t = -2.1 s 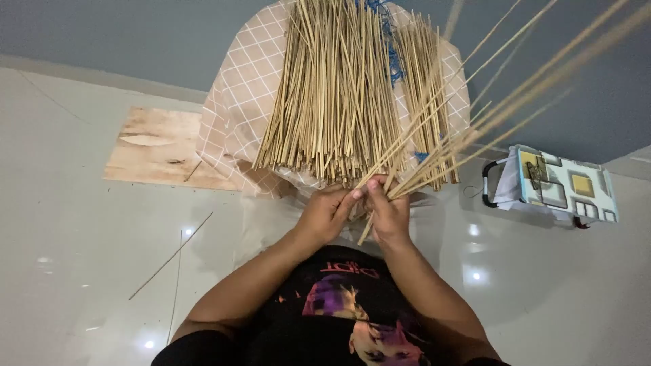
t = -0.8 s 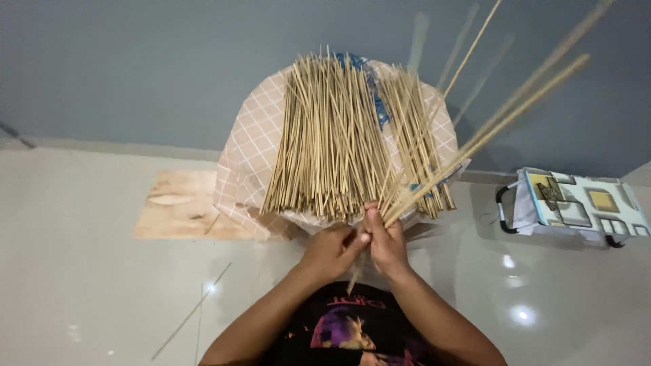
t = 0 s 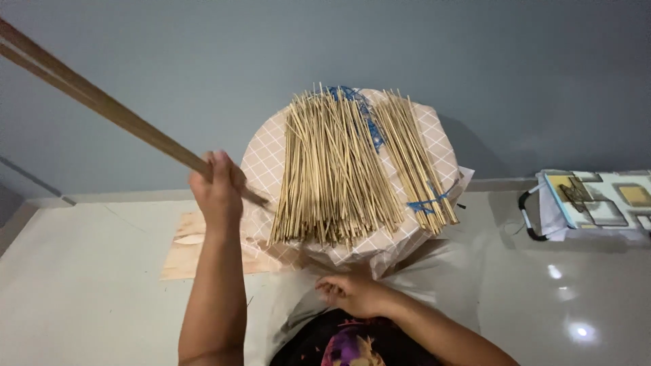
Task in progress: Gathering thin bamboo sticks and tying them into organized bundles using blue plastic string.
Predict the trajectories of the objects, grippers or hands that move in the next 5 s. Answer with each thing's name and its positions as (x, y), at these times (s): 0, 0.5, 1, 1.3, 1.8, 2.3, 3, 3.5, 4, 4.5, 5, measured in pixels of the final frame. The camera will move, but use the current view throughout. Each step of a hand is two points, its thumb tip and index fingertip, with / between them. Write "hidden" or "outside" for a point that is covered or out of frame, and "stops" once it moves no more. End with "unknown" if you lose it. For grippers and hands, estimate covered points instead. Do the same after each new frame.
bundle of thin bamboo sticks: (127, 120) (231, 122) (290, 143) (293, 141) (293, 148) (279, 150) (279, 155) (272, 164) (276, 173) (264, 172) (250, 181)
left hand: (220, 154)/(227, 171) (261, 161)/(265, 184) (291, 185)/(282, 189) (286, 183)/(281, 191) (277, 189)/(276, 195) (249, 188)/(250, 204) (325, 212)/(331, 210) (335, 230)/(335, 233) (336, 232)/(341, 242) (322, 239)/(325, 229) (323, 234)/(331, 247)
right hand: (324, 298)/(319, 288) (328, 303)/(321, 294) (329, 306)/(323, 298) (329, 306)/(324, 297) (328, 305)/(323, 297) (326, 304)/(322, 297) (326, 257)/(319, 258) (339, 264)/(338, 267) (346, 253)/(340, 264) (366, 247)/(352, 231) (337, 268)/(332, 262)

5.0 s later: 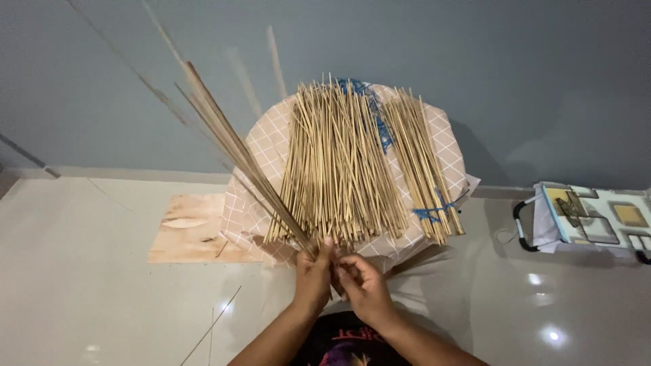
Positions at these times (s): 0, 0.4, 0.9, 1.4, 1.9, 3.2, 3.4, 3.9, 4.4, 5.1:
bundle of thin bamboo sticks: (254, 178) (150, 128) (230, 132) (149, 180) (150, 177) (186, 212) (165, 159) (178, 151) (192, 243) (205, 212)
left hand: (327, 239)/(335, 252) (217, 167)/(234, 194) (254, 158)/(258, 179) (225, 192)/(228, 221) (235, 207)/(235, 232) (285, 203)/(305, 222) (223, 177)/(243, 183) (225, 166)/(238, 186) (277, 239)/(300, 262) (293, 236)/(305, 258)
right hand: (339, 274)/(334, 267) (342, 272)/(336, 266) (339, 271)/(333, 274) (359, 204)/(359, 198) (376, 200)/(372, 186) (324, 257)/(321, 245) (325, 257)/(316, 249) (319, 269)/(312, 265) (316, 267)/(321, 250) (327, 271)/(335, 282)

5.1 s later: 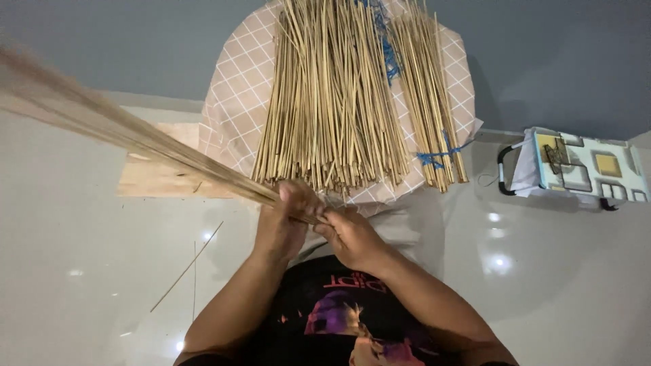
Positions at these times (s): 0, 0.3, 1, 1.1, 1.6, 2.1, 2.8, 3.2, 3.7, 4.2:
bundle of thin bamboo sticks: (168, 150) (155, 155) (187, 153) (179, 153) (146, 138) (155, 237) (222, 119) (240, 243) (254, 245) (260, 231)
piece of blue plastic string: hidden hidden hidden hidden hidden hidden hidden hidden (398, 74) (412, 74)
left hand: (280, 185)/(293, 208) (275, 180)/(286, 216) (278, 174)/(278, 208) (284, 180)/(279, 207) (278, 192)/(280, 225) (287, 227)/(292, 252) (282, 246)/(280, 260) (322, 225)/(310, 213) (293, 215)/(290, 227) (303, 206)/(304, 222)
right hand: (317, 224)/(326, 236) (315, 236)/(323, 239) (310, 225)/(321, 238) (308, 226)/(320, 241) (313, 235)/(325, 251) (335, 206)/(310, 212) (334, 217)/(337, 220) (336, 215)/(335, 204) (410, 77)/(400, 73) (417, 46)/(406, 41)

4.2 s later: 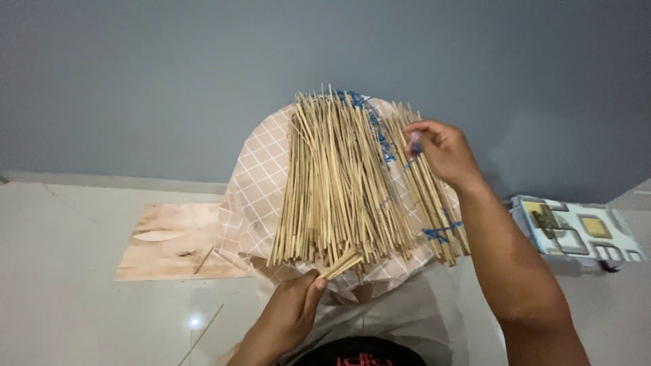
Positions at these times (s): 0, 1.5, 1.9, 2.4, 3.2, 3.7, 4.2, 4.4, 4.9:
bundle of thin bamboo sticks: (280, 308) (313, 289) (303, 288) (312, 274) (298, 282) (312, 276) (288, 295) (277, 287) (270, 257)
piece of blue plastic string: (412, 158) (425, 201) (387, 239) (376, 237) (397, 283) (374, 271) (379, 285) (362, 271) (374, 282)
left hand: (323, 281)/(322, 296) (375, 265)/(369, 292) (372, 248)/(370, 276) (365, 232)/(354, 271) (382, 294)/(363, 306) (372, 263)/(360, 283) (368, 303)/(357, 304) (358, 268)/(345, 281) (368, 286)/(353, 283)
right hand: (414, 136)/(405, 132) (432, 217)/(427, 209) (400, 266)/(393, 258) (400, 299)/(397, 286) (414, 247)/(407, 249) (380, 309)/(369, 306) (398, 271)/(396, 278) (370, 298)/(367, 300) (384, 297)/(382, 297)

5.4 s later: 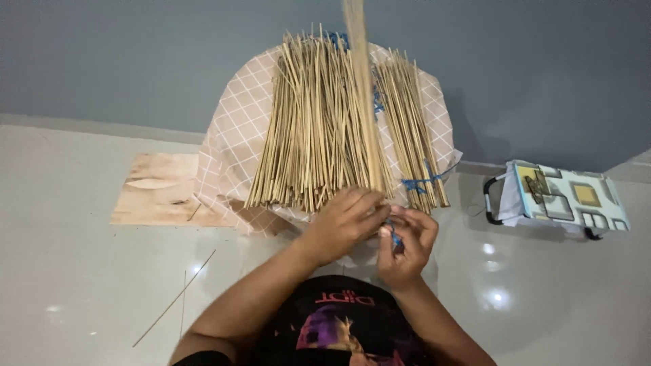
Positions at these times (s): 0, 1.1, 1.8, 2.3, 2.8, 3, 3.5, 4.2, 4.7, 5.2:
bundle of thin bamboo sticks: (368, 122) (364, 154) (364, 157) (366, 162) (368, 161) (368, 161) (371, 159) (370, 163) (397, 165) (514, 135)
piece of blue plastic string: (394, 236) (352, 221) (361, 212) (355, 228) (364, 225) (364, 221) (365, 222) (370, 232) (388, 249) (438, 169)
left hand: (385, 218)/(387, 210) (359, 211)/(357, 205) (356, 216)/(358, 212) (353, 221)/(355, 208) (358, 229)/(365, 223) (360, 227)/(365, 212) (345, 219)/(345, 218) (359, 237)/(361, 233) (363, 239)/(364, 236) (359, 244)/(361, 243)
right hand: (386, 226)/(386, 231) (363, 208)/(369, 206) (366, 212)/(363, 207) (364, 224)/(362, 222) (374, 217)/(368, 214) (371, 218)/(367, 213) (396, 222)/(394, 223) (391, 225)/(392, 219) (385, 259)/(398, 220) (437, 169)/(452, 149)

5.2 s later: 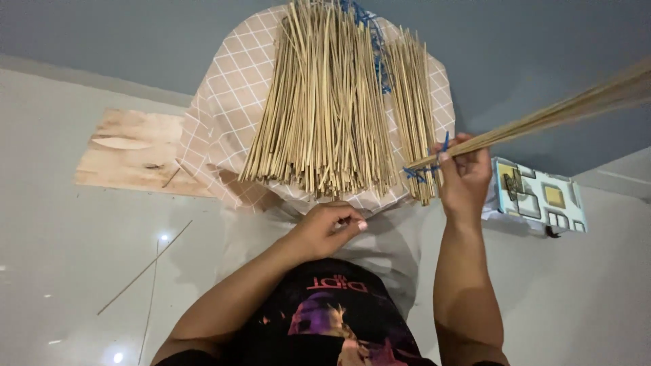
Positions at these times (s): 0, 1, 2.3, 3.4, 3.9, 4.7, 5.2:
bundle of thin bamboo sticks: (524, 126) (490, 51) (435, 115) (443, 125) stops
piece of blue plastic string: (440, 155) (460, 150) (438, 161) (445, 165) stops
bundle of thin bamboo sticks: hidden hidden hidden (269, 113) (256, 104) (218, 72) (339, 142)
left hand: (361, 228)/(362, 227) (354, 248)/(355, 249) (360, 257)/(361, 254) (273, 122)/(258, 121) (263, 115)/(257, 122) (220, 96)/(229, 103) (342, 206)/(351, 209)
right hand: (443, 154)/(461, 136) (475, 122)/(480, 106) (447, 153)/(446, 147) (422, 220)/(410, 220) (420, 222)/(408, 222) (420, 226)/(415, 221) (375, 245)/(358, 250)

